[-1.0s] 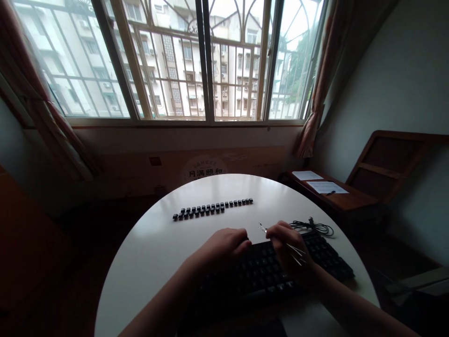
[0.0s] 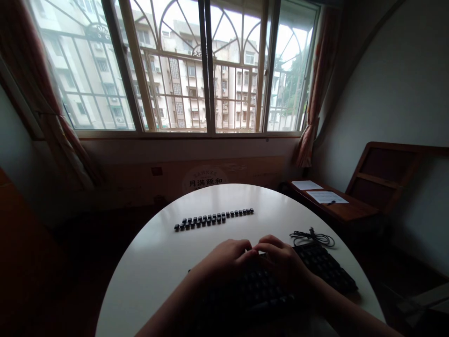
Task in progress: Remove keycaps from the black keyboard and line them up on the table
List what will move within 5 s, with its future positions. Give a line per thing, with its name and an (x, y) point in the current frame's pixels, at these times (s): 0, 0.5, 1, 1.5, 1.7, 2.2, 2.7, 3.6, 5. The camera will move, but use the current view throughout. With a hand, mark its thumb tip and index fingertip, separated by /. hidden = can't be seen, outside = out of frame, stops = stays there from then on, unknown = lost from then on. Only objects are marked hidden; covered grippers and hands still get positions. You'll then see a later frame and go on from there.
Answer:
small black keycap: hidden (261, 241) (240, 222) (232, 222) (232, 220) (232, 217) (232, 220) stops
left hand: (255, 252)/(250, 257) (232, 254)/(219, 262) (232, 255)/(219, 263) (231, 261)/(219, 268) stops
right hand: (259, 258)/(254, 252) (265, 245)/(259, 241) (243, 226)/(241, 227) (235, 224)/(231, 219) (235, 223)/(233, 221) (235, 219)/(232, 213) (234, 223)/(232, 220) (234, 218)/(231, 220) (231, 221)/(229, 220)

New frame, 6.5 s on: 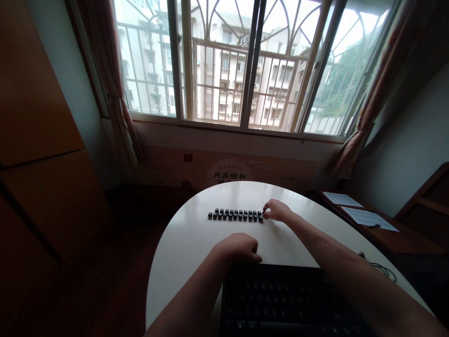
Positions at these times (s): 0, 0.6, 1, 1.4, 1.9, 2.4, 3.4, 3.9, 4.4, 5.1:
wire keycap puller: hidden hidden (297, 209) (366, 263) (333, 263) (338, 265) (333, 258) (332, 257) (331, 260) (332, 263)
left hand: (261, 263)/(254, 261) (261, 263)/(255, 260) (259, 263)/(254, 260) (261, 261)/(254, 259) (266, 256)/(254, 255) stops
right hand: (264, 215)/(264, 212) (265, 216)/(262, 212) (284, 189)/(277, 197) (373, 226)/(362, 249) (321, 260)/(315, 260) (325, 271)/(319, 273) (321, 263)/(319, 269) (321, 261)/(321, 267) (321, 265)/(322, 273) (320, 264)/(320, 274)

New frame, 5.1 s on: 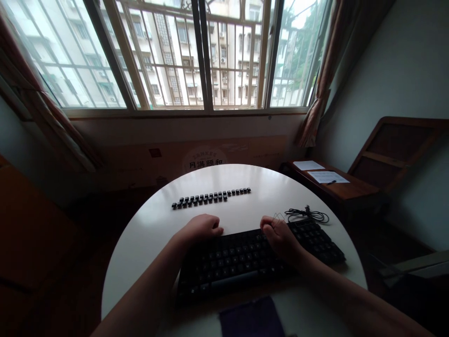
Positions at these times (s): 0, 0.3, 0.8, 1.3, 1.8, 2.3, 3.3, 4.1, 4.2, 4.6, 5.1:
wire keycap puller: (273, 225) (274, 222) (269, 237) (272, 240) (280, 229) hidden hidden hidden hidden hidden hidden
small black keycap: hidden hidden (242, 231) (246, 231) hidden hidden (243, 219) (232, 201) (232, 201) (232, 202) (229, 200)
left hand: (223, 231)/(215, 235) (222, 230)/(214, 234) (240, 227)/(230, 233) (248, 229)/(239, 236) (244, 225)/(237, 232) (251, 239)/(244, 243) (231, 227)/(221, 234) stops
right hand: (264, 228)/(264, 236) (266, 224)/(267, 230) (262, 236)/(264, 245) (260, 240)/(262, 249) (277, 221)/(266, 230) (251, 243)/(248, 239) (247, 222)/(243, 219) (234, 201)/(231, 198) (235, 201)/(231, 197) (233, 201)/(230, 201) (232, 200)/(227, 198)

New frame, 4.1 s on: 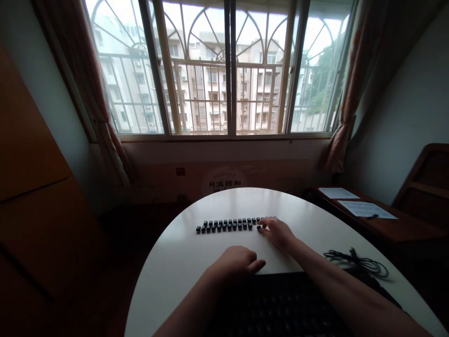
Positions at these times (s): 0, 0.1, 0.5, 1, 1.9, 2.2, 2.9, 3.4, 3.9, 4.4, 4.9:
wire keycap puller: hidden hidden hidden hidden hidden hidden (281, 205) (329, 263) (325, 265) (324, 270) (323, 272)
right hand: (262, 228)/(258, 224) (263, 228)/(258, 223) (261, 228)/(257, 228) (260, 227)/(254, 224) (259, 230)/(253, 222) (260, 230)/(254, 222) (284, 193)/(270, 205) (324, 265)/(317, 266) (315, 262)/(315, 271) (314, 263)/(312, 273) (311, 268)/(309, 277)

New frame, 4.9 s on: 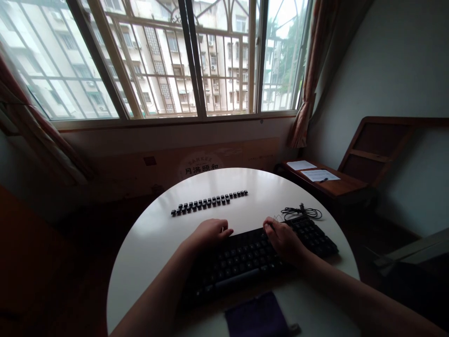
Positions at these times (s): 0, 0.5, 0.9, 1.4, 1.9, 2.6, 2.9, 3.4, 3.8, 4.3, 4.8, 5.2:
wire keycap puller: (274, 226) (281, 224) (259, 218) (229, 202) (240, 191) hidden hidden hidden hidden hidden hidden hidden
small black keycap: hidden hidden (237, 218) (212, 207) (216, 207) (222, 206) (224, 206) (235, 204) (234, 205) (234, 204) stops
left hand: (232, 232)/(225, 236) (232, 232)/(225, 237) (232, 215)/(227, 219) (213, 206)/(214, 216) (207, 203)/(209, 211) (224, 207)/(222, 213) (223, 205)/(225, 212) (234, 232)/(233, 238) (234, 235)/(233, 238) stops
right hand: (266, 225)/(265, 232) (276, 216)/(275, 222) (250, 218)/(246, 222) (222, 198)/(221, 208) (229, 189)/(226, 197) (227, 209)/(215, 205) (228, 207)/(220, 205) (237, 207)/(234, 205) (237, 207)/(233, 204) (236, 206)/(233, 206) (236, 204)/(232, 201) (237, 204)/(230, 199)

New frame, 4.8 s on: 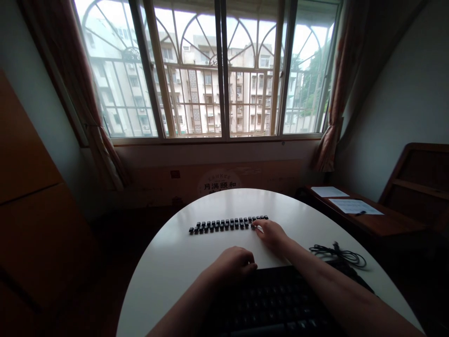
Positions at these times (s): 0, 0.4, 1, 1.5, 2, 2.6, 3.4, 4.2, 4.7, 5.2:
wire keycap puller: hidden hidden hidden hidden (316, 248) (313, 261) (317, 256) (318, 263) (317, 272) (309, 290)
wide black keycap: hidden hidden hidden hidden hidden hidden hidden hidden (287, 258) (275, 268)
left hand: (255, 268)/(255, 272) (254, 268)/(255, 272) (253, 268)/(254, 272) (252, 268)/(252, 272) (252, 269)/(249, 274) (255, 265)/(252, 270) (256, 265)/(253, 270) (256, 265)/(253, 270) (257, 264)/(256, 256) (271, 274)/(268, 268)
right hand: (257, 229)/(252, 225) (259, 229)/(251, 222) (259, 231)/(250, 221) (258, 221)/(248, 217) (312, 229)/(292, 242) (304, 252)/(301, 262) (305, 247)/(307, 263) (311, 249)/(313, 265) (302, 263)/(302, 272) (296, 290)/(295, 294)

